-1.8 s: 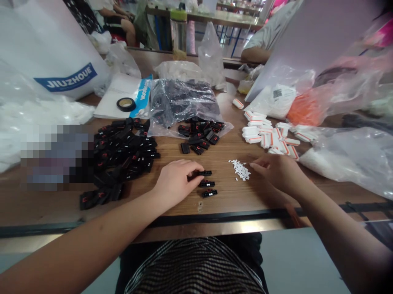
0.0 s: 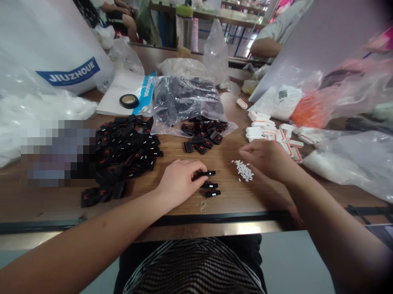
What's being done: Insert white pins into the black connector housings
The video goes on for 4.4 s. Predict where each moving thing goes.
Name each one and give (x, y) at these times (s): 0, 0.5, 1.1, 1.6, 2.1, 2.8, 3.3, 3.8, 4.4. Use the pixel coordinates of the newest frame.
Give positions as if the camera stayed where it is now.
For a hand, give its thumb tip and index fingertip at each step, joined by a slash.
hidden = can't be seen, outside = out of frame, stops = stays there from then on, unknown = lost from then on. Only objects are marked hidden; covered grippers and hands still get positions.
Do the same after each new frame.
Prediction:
black connector housing: (189, 147) (189, 147) (189, 147) (189, 147) (189, 147) (191, 148) (185, 152) (196, 161) hidden
left hand: (206, 177)/(205, 175) (206, 177)/(205, 174) (205, 178)/(205, 175) (205, 178)/(205, 174) (207, 183)/(207, 180) (191, 153)/(195, 147) (190, 155)/(190, 149) (200, 165)/(203, 155) (180, 165)/(201, 163)
right hand: (240, 154)/(238, 159) (241, 161)/(241, 165) (210, 172)/(211, 175) (212, 175)/(208, 178) (255, 158)/(255, 163) (258, 164)/(255, 166) stops

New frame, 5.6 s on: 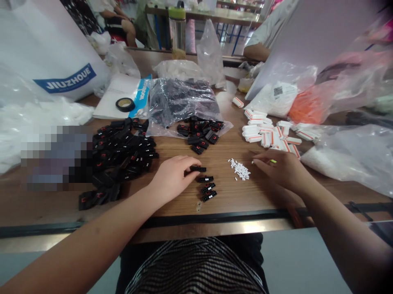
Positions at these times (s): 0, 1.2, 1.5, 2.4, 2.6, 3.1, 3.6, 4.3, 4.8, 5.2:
small white pin: (253, 162) hidden hidden (207, 168) (204, 168) (205, 169) (204, 169) (205, 169) hidden hidden
right hand: (256, 161)/(253, 162) (206, 166)/(206, 169) (205, 167)/(206, 169) unknown

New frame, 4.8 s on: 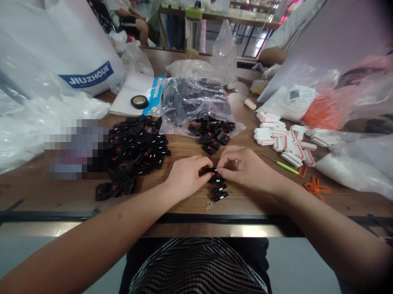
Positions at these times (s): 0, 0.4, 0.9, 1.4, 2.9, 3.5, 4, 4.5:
right hand: (221, 169)/(220, 172) (218, 169)/(217, 170) (217, 169)/(218, 172) (217, 171)/(217, 174) (213, 171)/(219, 174) (213, 170)/(215, 172) (214, 169)/(214, 170) (216, 168)/(215, 170)

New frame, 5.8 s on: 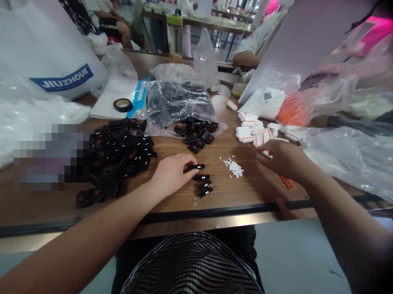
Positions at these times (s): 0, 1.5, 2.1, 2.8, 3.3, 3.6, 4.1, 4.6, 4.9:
green-handled needle tool: hidden (242, 184) (241, 184) (238, 184) (234, 193) (243, 193) (242, 182) (236, 178) (235, 178)
left hand: (197, 170)/(195, 167) (205, 199)/(203, 196) (205, 199)/(204, 196) (205, 199)/(204, 196) (205, 199)/(204, 196) (205, 199)/(204, 195) (205, 201)/(204, 196) (200, 188)/(202, 183) (200, 188)/(202, 185)

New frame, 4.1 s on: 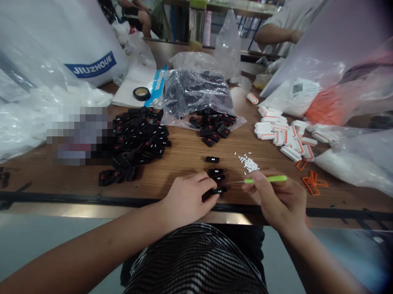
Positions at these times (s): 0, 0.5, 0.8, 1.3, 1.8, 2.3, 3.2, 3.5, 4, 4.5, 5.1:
green-handled needle tool: (261, 180) (254, 174) (254, 174) (257, 177) (251, 175) (254, 176) (254, 178) (254, 179) (255, 173) (256, 163) (251, 165)
left hand: (217, 195)/(216, 190) (213, 182)/(215, 177) (213, 182)/(214, 179) (213, 182)/(214, 179) (213, 183)/(215, 179) (213, 183)/(215, 179) (213, 182)/(215, 179) (213, 182)/(216, 179) (213, 185)/(215, 181) (212, 174)/(217, 168) (212, 174)/(216, 170)
right hand: (250, 177)/(244, 184) (246, 171)/(239, 178) (246, 172)/(240, 179) (248, 173)/(242, 181) (241, 173)/(237, 180) (247, 172)/(240, 179) (246, 175)/(240, 182) (246, 175)/(240, 182) (248, 170)/(242, 179) (252, 156)/(243, 168) (245, 160)/(238, 171)

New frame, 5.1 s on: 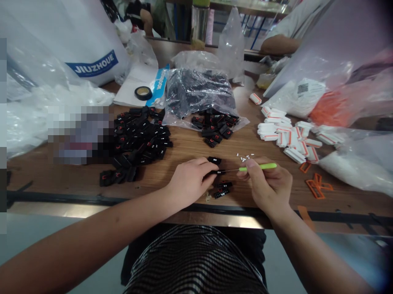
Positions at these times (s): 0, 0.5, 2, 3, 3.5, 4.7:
green-handled needle tool: (254, 167) (246, 171) (253, 164) (248, 154) (247, 155) (248, 158)
left hand: (214, 175)/(218, 171) (213, 175)/(219, 171) (214, 175)/(219, 173) (210, 163)/(215, 157) stops
right hand: (248, 162)/(241, 173) (238, 168)/(234, 176) (245, 159)/(240, 166) (239, 149)/(235, 155) (239, 150)/(234, 156) (239, 155)/(234, 162)

